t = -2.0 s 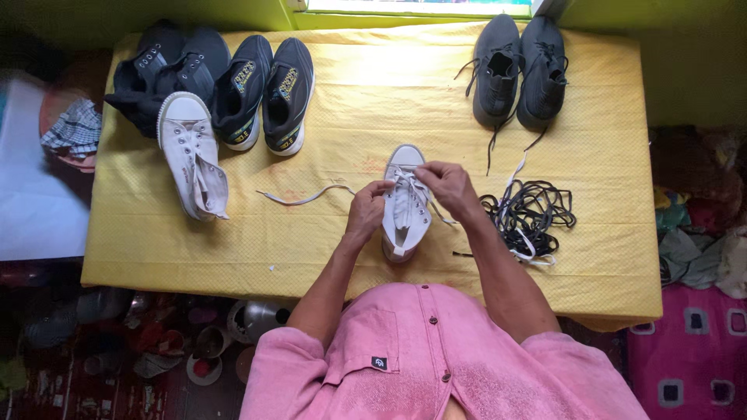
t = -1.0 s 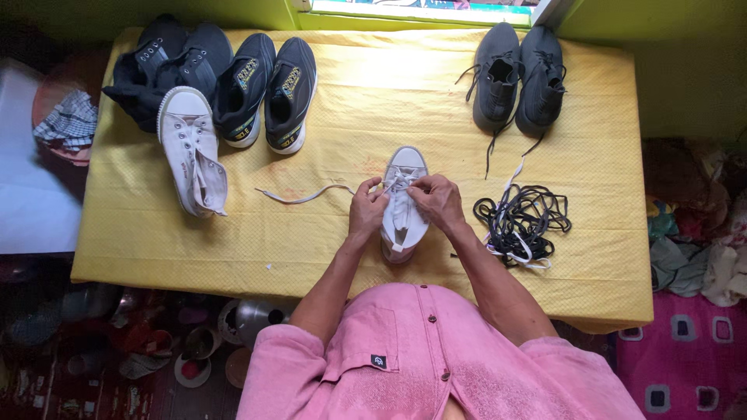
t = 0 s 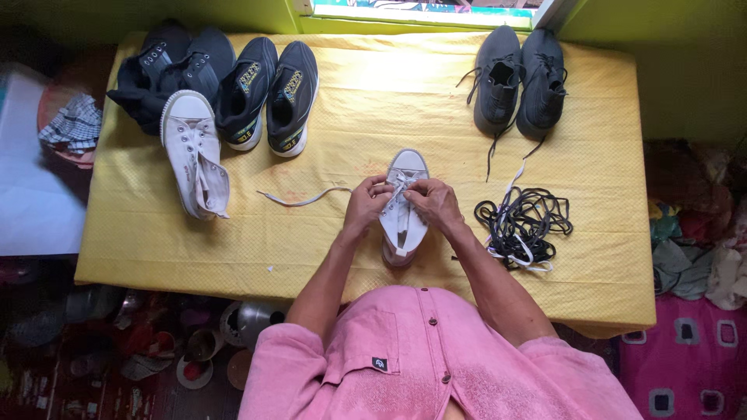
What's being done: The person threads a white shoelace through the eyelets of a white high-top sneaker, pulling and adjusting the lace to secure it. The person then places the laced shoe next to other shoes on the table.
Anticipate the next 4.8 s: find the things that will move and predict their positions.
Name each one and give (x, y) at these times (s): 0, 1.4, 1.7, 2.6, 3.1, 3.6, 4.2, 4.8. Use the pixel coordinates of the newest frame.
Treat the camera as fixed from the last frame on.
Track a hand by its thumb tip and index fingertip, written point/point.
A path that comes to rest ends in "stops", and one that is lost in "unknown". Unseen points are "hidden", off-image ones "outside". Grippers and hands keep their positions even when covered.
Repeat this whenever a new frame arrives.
left hand: (389, 195)/(386, 177) (337, 197)/(341, 181) (380, 197)/(383, 178) (350, 202)/(347, 180) (382, 198)/(382, 179) (372, 201)/(372, 189) (374, 181)/(371, 162) (348, 168)/(344, 142)
right hand: (407, 193)/(409, 190) (440, 182)/(439, 170) (432, 189)/(429, 193) (428, 196)/(428, 192) (419, 204)/(422, 198) stops

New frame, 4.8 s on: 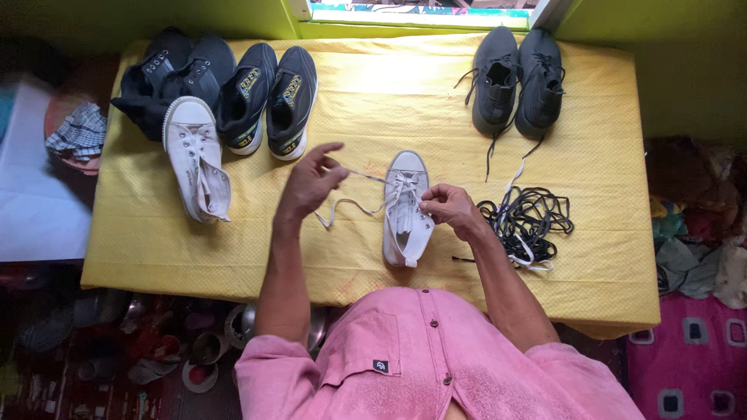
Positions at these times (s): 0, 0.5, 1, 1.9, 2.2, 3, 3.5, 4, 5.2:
white shoelace: (389, 187) (389, 187) (395, 189) (405, 187) (404, 188) (408, 191) stops
left hand: (346, 173)/(342, 147) (319, 146)/(321, 135) (376, 157)/(375, 144) (401, 190)/(405, 174) (395, 194)/(398, 178) (406, 190)/(405, 186) (406, 196)/(406, 193) (407, 198)/(407, 195) (377, 177)/(381, 174)
right hand: (421, 206)/(423, 201) (419, 203)/(421, 197) (391, 207)/(394, 185) (416, 191)/(414, 195) (418, 189)/(418, 190) (416, 204)/(416, 197) (423, 203)/(419, 197) (423, 204)/(420, 197) (445, 200)/(446, 200)

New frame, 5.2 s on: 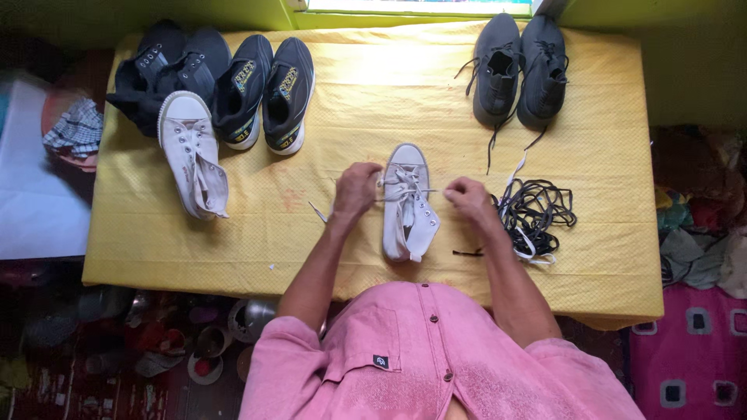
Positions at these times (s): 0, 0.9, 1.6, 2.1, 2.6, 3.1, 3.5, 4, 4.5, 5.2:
left hand: (377, 172)/(381, 169) (372, 189)/(371, 166) (373, 180)/(374, 160) (369, 191)/(374, 166) (381, 193)/(377, 171) (405, 207)/(395, 178) (382, 204)/(378, 180) (383, 197)/(388, 178) stops
right hand: (446, 194)/(447, 194) (423, 199)/(425, 194) (467, 197)/(468, 195) (424, 199)/(423, 190) (467, 205)/(465, 203) (423, 204)/(422, 196) (439, 208)/(440, 204) (437, 205)/(437, 205) (416, 205)/(419, 202) (416, 208)/(417, 201)

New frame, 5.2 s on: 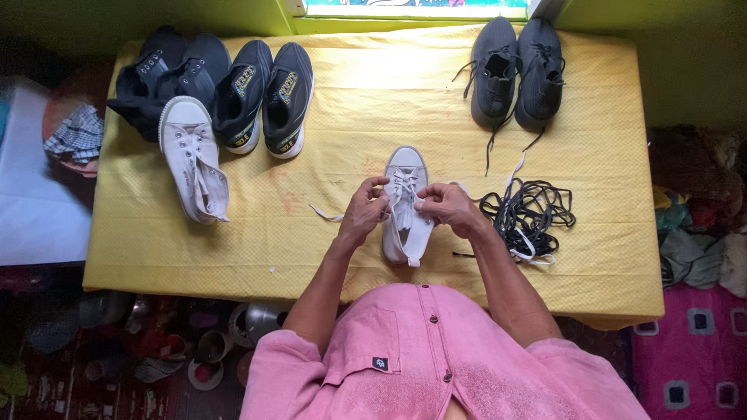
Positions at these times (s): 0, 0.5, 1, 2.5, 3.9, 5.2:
left hand: (387, 197)/(388, 181) (380, 187)/(383, 176) (366, 179)/(363, 167) (384, 201)/(382, 180) (386, 203)/(380, 182) (309, 194)/(303, 181)
right hand: (417, 205)/(417, 199) (464, 175)/(457, 172) (503, 157)/(493, 151) (414, 177)/(413, 172) (399, 196)/(402, 193) (427, 185)/(422, 167)

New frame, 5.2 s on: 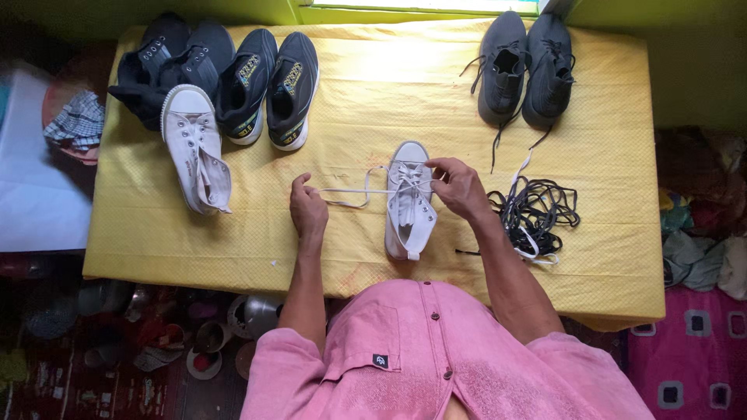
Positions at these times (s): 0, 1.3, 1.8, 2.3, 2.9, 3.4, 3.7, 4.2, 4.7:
left hand: (312, 187)/(307, 174) (347, 196)/(343, 182) (395, 196)/(397, 180) (394, 203)/(397, 183) (395, 195)/(390, 174) (389, 187)/(384, 173) (403, 173)/(384, 154) (385, 160)/(374, 152) (390, 155)/(376, 137)
right hand: (433, 182)/(429, 164) (434, 183)/(432, 178) (424, 189)/(422, 184) (417, 192)/(415, 184) (417, 185)/(417, 184) (419, 200)/(419, 188) stops

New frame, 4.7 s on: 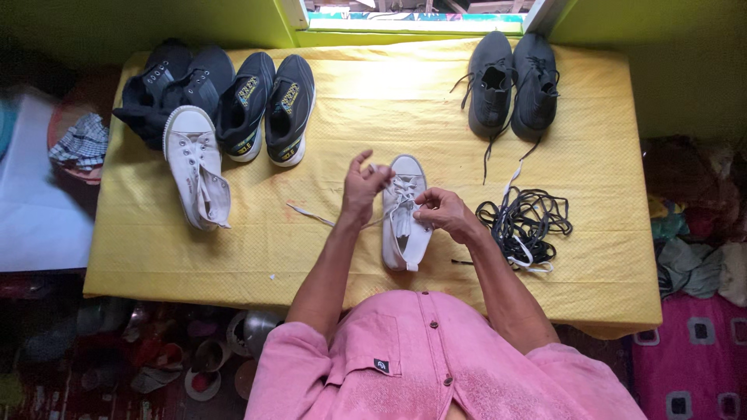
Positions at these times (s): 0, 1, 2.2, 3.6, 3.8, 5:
white shoelace: (399, 191) (393, 201) (410, 197) (411, 198) (411, 197) (417, 196)
left hand: (385, 168)/(371, 151) (360, 146)/(366, 143) (402, 201)/(406, 183) (411, 208)/(413, 181) (411, 207)/(412, 182) (386, 199)/(384, 180)
right hand: (415, 215)/(417, 204) (418, 219)/(418, 205) (427, 216)/(421, 207) (427, 205)/(422, 204) (422, 206)/(419, 204) (506, 201)/(511, 195)

